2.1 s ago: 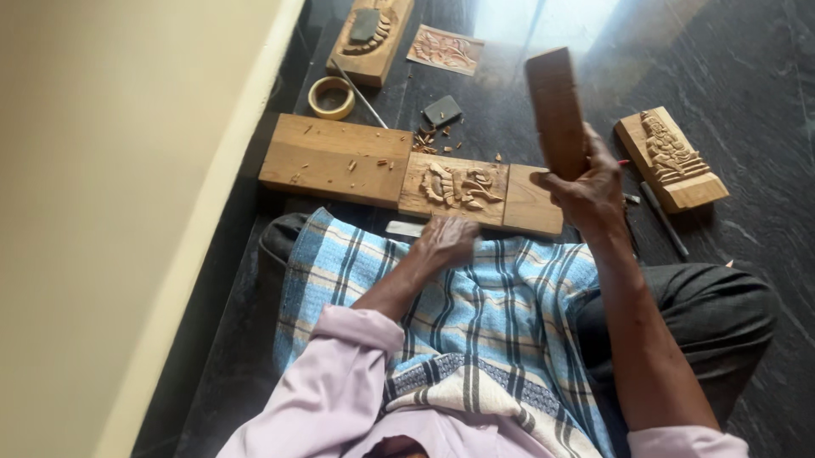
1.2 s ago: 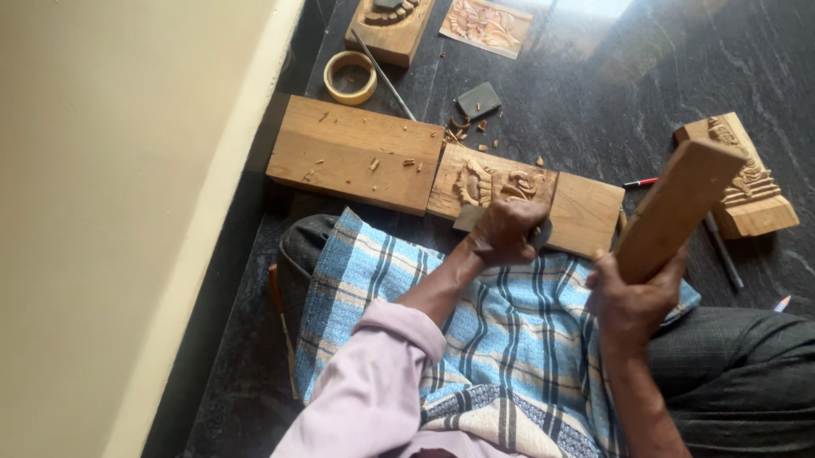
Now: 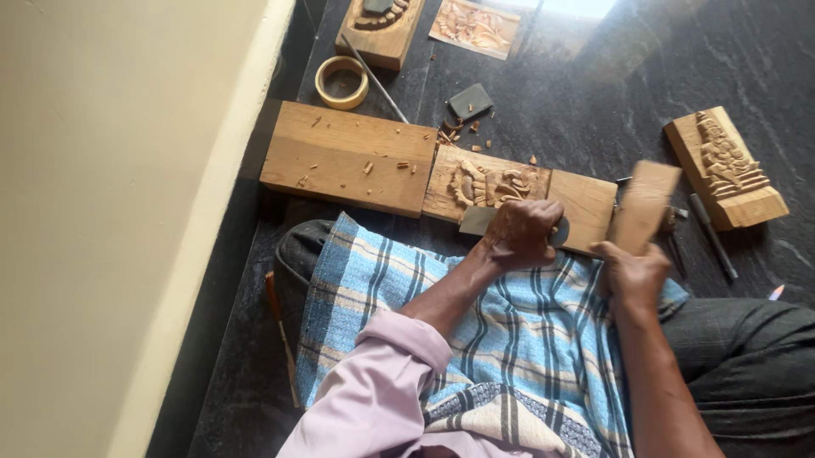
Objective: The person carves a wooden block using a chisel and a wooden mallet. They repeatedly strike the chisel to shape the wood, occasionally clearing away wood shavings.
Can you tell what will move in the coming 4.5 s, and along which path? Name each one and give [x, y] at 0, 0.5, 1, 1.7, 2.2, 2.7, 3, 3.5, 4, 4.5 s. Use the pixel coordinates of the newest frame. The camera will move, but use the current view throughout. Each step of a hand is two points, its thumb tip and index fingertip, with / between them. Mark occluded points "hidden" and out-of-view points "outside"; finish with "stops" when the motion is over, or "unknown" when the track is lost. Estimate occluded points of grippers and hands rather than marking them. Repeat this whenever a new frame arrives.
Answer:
flat wooden mallet: [641, 214] [608, 180] [608, 186] [695, 202] [712, 200] [683, 210] [701, 201] [578, 209] [623, 193] [649, 202]
wide flat chisel with dark handle: [508, 226] [507, 223] [503, 221] [501, 215] [506, 212] [504, 214] [502, 214] [499, 211] [496, 209] [493, 207]
left hand: [547, 232]/[547, 226] [548, 235]/[547, 228] [541, 226]/[541, 220] [536, 214]/[539, 212] [538, 205]/[540, 208] [539, 212]/[537, 213] [537, 211]/[535, 211] [539, 204]/[535, 207] [532, 204]/[529, 208] [529, 202]/[528, 204]
right hand: [594, 245]/[625, 243] [572, 212]/[600, 209] [571, 218]/[599, 219] [626, 240]/[681, 216] [634, 243]/[717, 215] [591, 247]/[666, 216] [595, 238]/[664, 205] [551, 257]/[603, 215] [570, 237]/[633, 202] [576, 237]/[649, 210]

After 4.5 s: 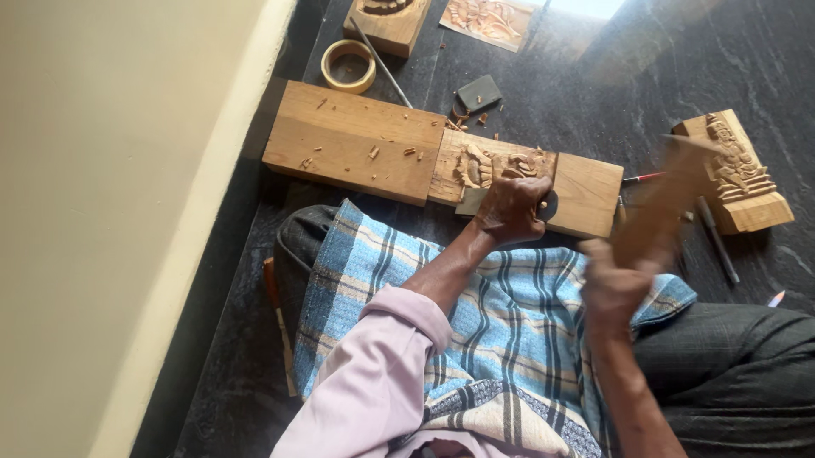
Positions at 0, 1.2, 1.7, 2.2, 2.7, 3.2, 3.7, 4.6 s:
flat wooden mallet: [662, 206] [595, 195] [658, 204] [692, 195] [697, 207] [563, 195] [674, 197] [593, 196]
wide flat chisel with dark handle: [502, 205] [490, 192] [509, 215] [498, 199] [498, 204] [478, 194] [497, 203] [494, 205]
left hand: [538, 202]/[537, 204] [530, 187]/[527, 193] [547, 216]/[549, 218] [535, 198]/[535, 199] [535, 202]/[535, 203] [526, 193]/[523, 194] [533, 203]/[535, 202] [535, 204]/[530, 205]
right hand: [586, 239]/[661, 214] [551, 244]/[616, 198] [597, 242]/[671, 209] [610, 239]/[705, 214] [604, 237]/[686, 214] [537, 250]/[594, 202] [608, 238]/[694, 208] [554, 247]/[611, 198]

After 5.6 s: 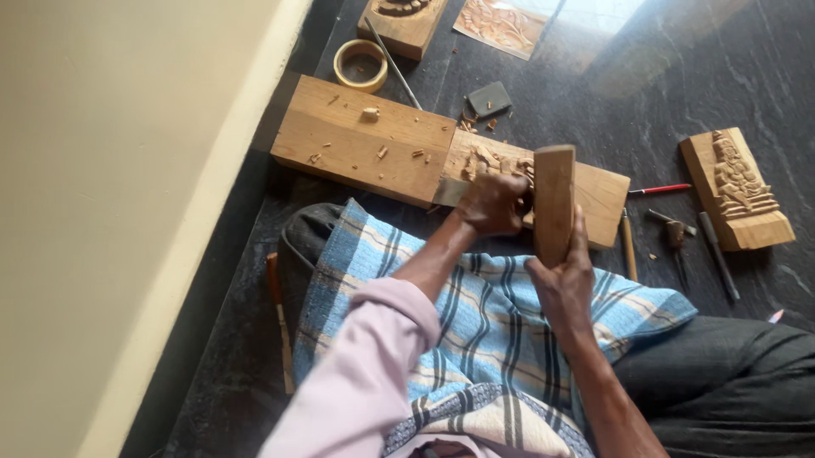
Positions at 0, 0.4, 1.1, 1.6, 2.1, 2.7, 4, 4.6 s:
flat wooden mallet: [554, 207] [688, 216] [644, 205] [667, 217] [599, 200] [735, 211] [603, 206] [698, 202]
wide flat chisel with dark handle: [480, 196] [514, 212] [502, 207] [503, 206] [498, 201] [502, 202] [503, 204] [496, 200]
left hand: [523, 205]/[522, 202] [553, 217]/[556, 219] [542, 208]/[539, 212] [544, 206]/[538, 211] [549, 207]/[535, 206] [545, 201]/[537, 206] [555, 211]/[542, 206] [539, 199]/[530, 202]
right hand: [536, 260]/[590, 216] [616, 251]/[684, 228] [588, 247]/[661, 213] [578, 261]/[631, 215] [563, 249]/[618, 203] [651, 250]/[721, 232] [565, 262]/[607, 214] [607, 238]/[673, 215]

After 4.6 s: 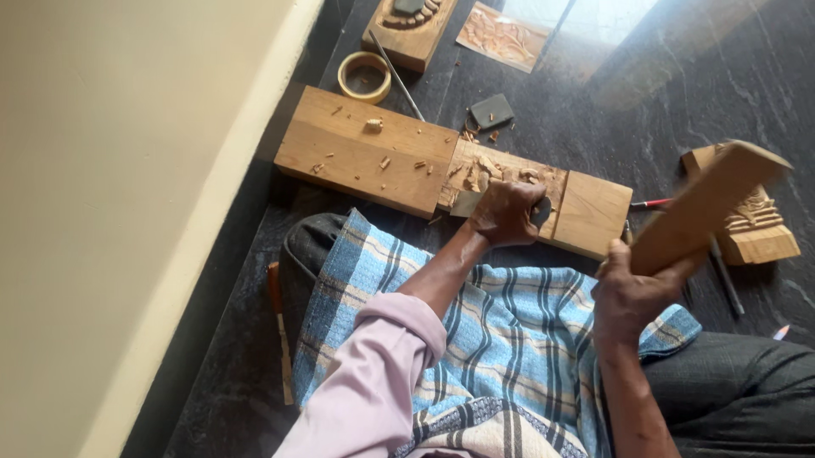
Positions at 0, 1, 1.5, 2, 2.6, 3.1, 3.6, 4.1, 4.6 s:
flat wooden mallet: [700, 212] [706, 222] [583, 206] [676, 196] [606, 200] [723, 203] [634, 193] [668, 200] [566, 193]
left hand: [540, 207]/[531, 210] [549, 205]/[538, 211] [544, 209]/[535, 209] [536, 201]/[534, 204] [539, 198]/[533, 205] [541, 198]/[531, 206] [534, 203]/[523, 205] [532, 199]/[523, 203] [527, 195]/[524, 197]
right hand: [608, 247]/[675, 225] [614, 252]/[672, 231] [554, 260]/[608, 219] [614, 247]/[702, 216] [563, 252]/[621, 212] [640, 253]/[728, 229] [579, 242]/[619, 221] [592, 235]/[628, 224] [546, 246]/[582, 209]

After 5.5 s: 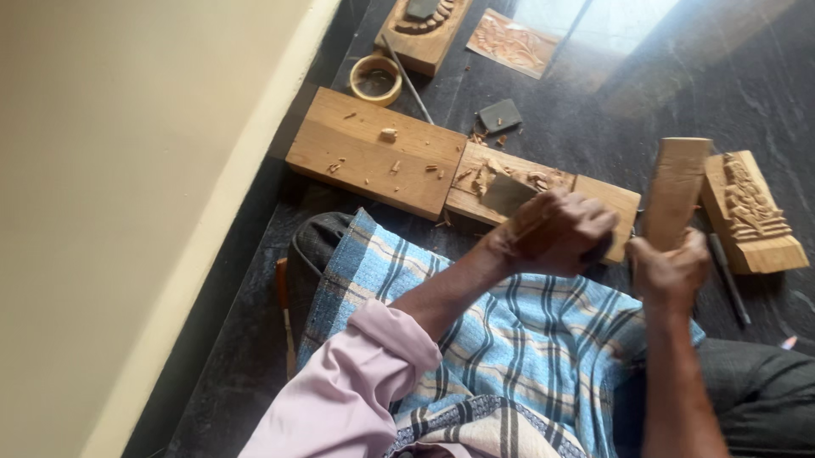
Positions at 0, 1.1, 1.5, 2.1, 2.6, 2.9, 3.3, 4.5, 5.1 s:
flat wooden mallet: [674, 200] [705, 215] [675, 233] [705, 216] [723, 199] [628, 199] [635, 202] [759, 224] [735, 211]
wide flat chisel with dark handle: [535, 214] [537, 222] [519, 208] [508, 198] [507, 203] [506, 204] [499, 206] [509, 200] [511, 195]
left hand: [611, 243]/[595, 223] [577, 229]/[588, 202] [556, 207]/[557, 199] [542, 193]/[540, 196] [549, 206]/[540, 203] [547, 203]/[541, 204] [537, 212]/[534, 210] [553, 205]/[543, 203] [556, 193]/[548, 197]
right hand: [635, 240]/[668, 227] [650, 251]/[668, 247] [627, 271]/[652, 262] [630, 256]/[676, 242] [579, 243]/[622, 208] [583, 239]/[632, 203] [581, 241]/[628, 210] [642, 248]/[676, 234] [656, 249]/[731, 224]

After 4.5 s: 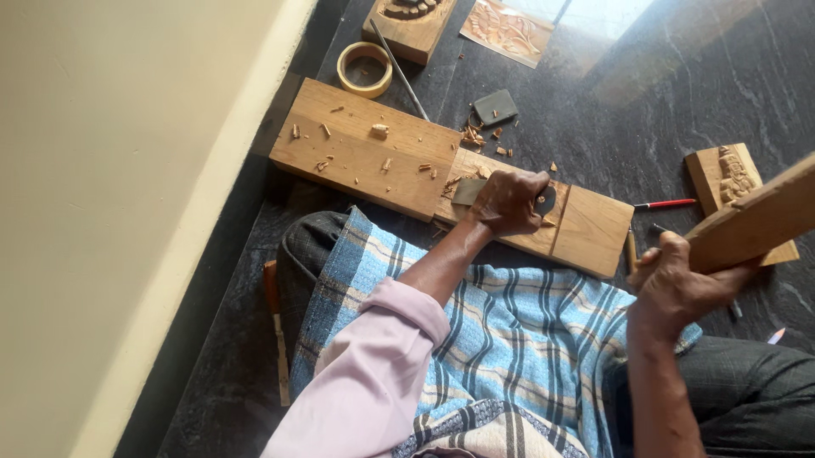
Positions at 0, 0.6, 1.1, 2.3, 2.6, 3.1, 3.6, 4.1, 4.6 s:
flat wooden mallet: [749, 223] [725, 209] [719, 204] [719, 196] [655, 179] [722, 179] [612, 174] [585, 175] [669, 171]
wide flat chisel with dark handle: [499, 195] [501, 189] [499, 188] [495, 183] [492, 188] stops
left hand: [543, 200]/[533, 198] [547, 188]/[538, 192] [538, 179]/[538, 179] [534, 176]/[531, 181] [536, 183]/[528, 187] [538, 193]/[525, 185] [536, 190]/[524, 185] [528, 182]/[520, 184] [525, 188]/[519, 189]
right hand: [632, 245]/[666, 231] [646, 247]/[721, 222] [638, 245]/[710, 218] [630, 239]/[693, 221] [604, 217]/[636, 192] [607, 216]/[651, 187] [560, 220]/[595, 188] [557, 223]/[595, 188] [593, 220]/[662, 191]

